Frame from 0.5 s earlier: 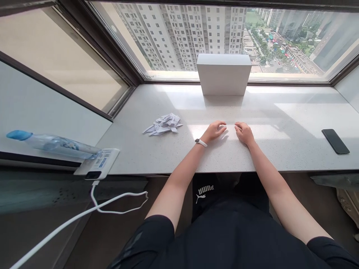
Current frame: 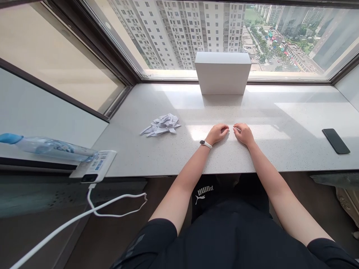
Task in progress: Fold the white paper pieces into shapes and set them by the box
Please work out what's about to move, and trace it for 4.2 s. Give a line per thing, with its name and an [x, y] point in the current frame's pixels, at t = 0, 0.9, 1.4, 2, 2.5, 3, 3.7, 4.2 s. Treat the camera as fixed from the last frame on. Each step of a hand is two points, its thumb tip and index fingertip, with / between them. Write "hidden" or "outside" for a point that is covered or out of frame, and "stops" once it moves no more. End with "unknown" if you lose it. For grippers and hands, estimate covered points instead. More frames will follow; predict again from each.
pile of folded white paper pieces: [163, 126] [163, 126] [165, 124] [183, 125] [233, 135] [236, 136] [235, 137] [229, 137]
left hand: [227, 130]/[229, 130] [164, 113]/[165, 111] [158, 122]/[156, 121] [179, 123]/[177, 121] [229, 133]/[229, 127] [233, 132]/[234, 126] [234, 136]/[235, 131] [229, 124]/[231, 126]
right hand: [233, 129]/[231, 128] [233, 128]/[231, 129] [233, 128]/[231, 129] [234, 127]/[232, 128] [238, 121]/[235, 123] [241, 119]/[240, 119] [240, 131]/[233, 127] [234, 126]/[233, 125]

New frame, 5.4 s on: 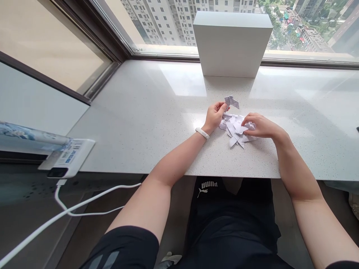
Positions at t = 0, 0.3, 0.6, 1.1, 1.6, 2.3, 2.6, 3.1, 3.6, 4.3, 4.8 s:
small folded white paper shape: [231, 102] [235, 106] [238, 107] [239, 107] [232, 101] [231, 100] [230, 98] [225, 96] stops
square folded white paper: hidden hidden hidden hidden [251, 126] [251, 120] [250, 111] [243, 107] stops
left hand: [229, 102]/[228, 106] [233, 104]/[232, 109] [236, 106]/[236, 111] [238, 109]/[237, 111] [231, 100]/[230, 105] [227, 101]/[228, 103] [227, 99]/[227, 102] [222, 95]/[223, 100] stops
right hand: [242, 133]/[241, 129] [241, 121]/[242, 123] [240, 108]/[243, 110] [237, 108]/[242, 111] [241, 128]/[243, 121] [247, 113]/[258, 110] [250, 104]/[257, 107] [246, 105]/[250, 107] [234, 137]/[232, 120] [237, 118]/[240, 120] [244, 142]/[250, 135]

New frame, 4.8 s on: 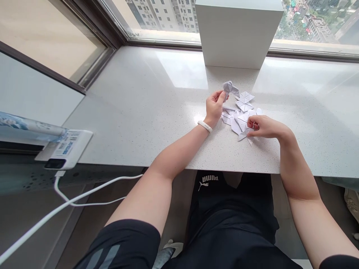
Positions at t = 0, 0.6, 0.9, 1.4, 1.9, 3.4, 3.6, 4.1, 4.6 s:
small folded white paper shape: [229, 87] [242, 100] [242, 101] [241, 103] [244, 100] [243, 100] [242, 100] [252, 92] [257, 78]
left hand: [227, 87]/[227, 93] [239, 98]/[238, 102] [240, 99]/[239, 103] [242, 101]/[239, 106] [244, 102]/[241, 98] [239, 99]/[239, 99] [241, 99]/[239, 99] [234, 95]/[235, 93] [231, 96]/[233, 95]
right hand: [246, 137]/[251, 130] [243, 107]/[251, 104] [244, 104]/[243, 103] [242, 101]/[247, 103] [245, 99]/[249, 102] [245, 100]/[248, 101] [246, 99]/[249, 101] [255, 91]/[260, 94] [263, 80]/[264, 79]

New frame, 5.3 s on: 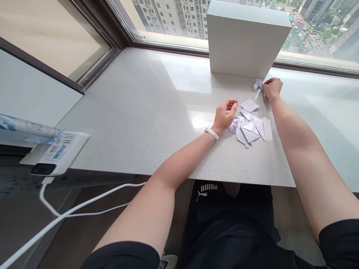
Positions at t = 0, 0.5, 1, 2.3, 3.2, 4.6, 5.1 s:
heart-shaped folded white paper: hidden hidden hidden [254, 108] [234, 94] [246, 105] [245, 106]
left hand: [237, 103]/[239, 104] [237, 103]/[239, 104] [237, 103]/[238, 104] [251, 114]/[247, 114] [234, 101]/[234, 106] [244, 106]/[238, 116] [246, 112]/[243, 115]

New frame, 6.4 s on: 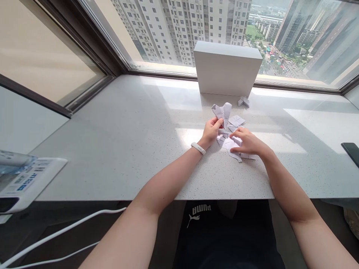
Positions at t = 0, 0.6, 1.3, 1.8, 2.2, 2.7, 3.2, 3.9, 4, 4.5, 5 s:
heart-shaped folded white paper: [222, 112] [222, 111] [223, 111] [224, 112] [225, 113] [225, 113] [225, 113] [225, 113] [225, 113] [228, 116] [229, 116]
heart-shaped folded white paper: [233, 149] [241, 147] [237, 151] [249, 133] [250, 129] [242, 138] [242, 138] [250, 121] [251, 117] [230, 116] [231, 116]
left hand: [225, 117]/[224, 123] [224, 117]/[224, 123] [225, 117]/[225, 122] [226, 118]/[227, 122] [227, 118]/[228, 122] [227, 119]/[227, 123] [227, 119]/[227, 123] [227, 119]/[228, 122] [227, 118]/[228, 122] [232, 121]/[229, 125] [233, 122]/[232, 126]
right hand: [230, 151]/[229, 140] [244, 140]/[247, 134] [244, 149]/[244, 140] [248, 127]/[250, 118] [244, 126]/[247, 117] [241, 136]/[251, 133] [239, 142]/[251, 140] [248, 125]/[249, 126] [246, 122]/[247, 123] [229, 122]/[233, 123] [228, 121]/[234, 125]

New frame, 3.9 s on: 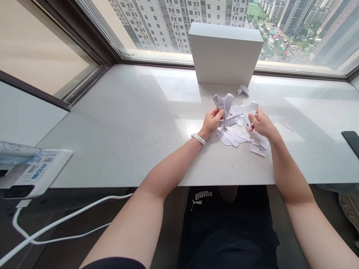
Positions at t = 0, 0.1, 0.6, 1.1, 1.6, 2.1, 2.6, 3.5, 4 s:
heart-shaped folded white paper: [224, 103] [224, 103] [227, 105] [228, 105] [228, 105] [228, 104] [230, 103] [232, 104] [234, 103]
heart-shaped folded white paper: [250, 111] [250, 107] [229, 106] [230, 106] [229, 107] [230, 105] [231, 104] [233, 105] [236, 104]
left hand: [226, 109]/[227, 112] [226, 109]/[227, 112] [231, 111]/[228, 116] [232, 112]/[231, 117] [232, 112]/[230, 119] [233, 111]/[230, 117] [233, 109]/[223, 114] [231, 109]/[224, 112] [231, 111]/[228, 109]
right hand: [247, 115]/[248, 116] [245, 112]/[247, 113] [227, 112]/[232, 114] [227, 111]/[233, 115] [228, 112]/[235, 112] [229, 110]/[234, 109] [230, 110]/[234, 110] [227, 115]/[233, 114] [229, 113]/[234, 112]

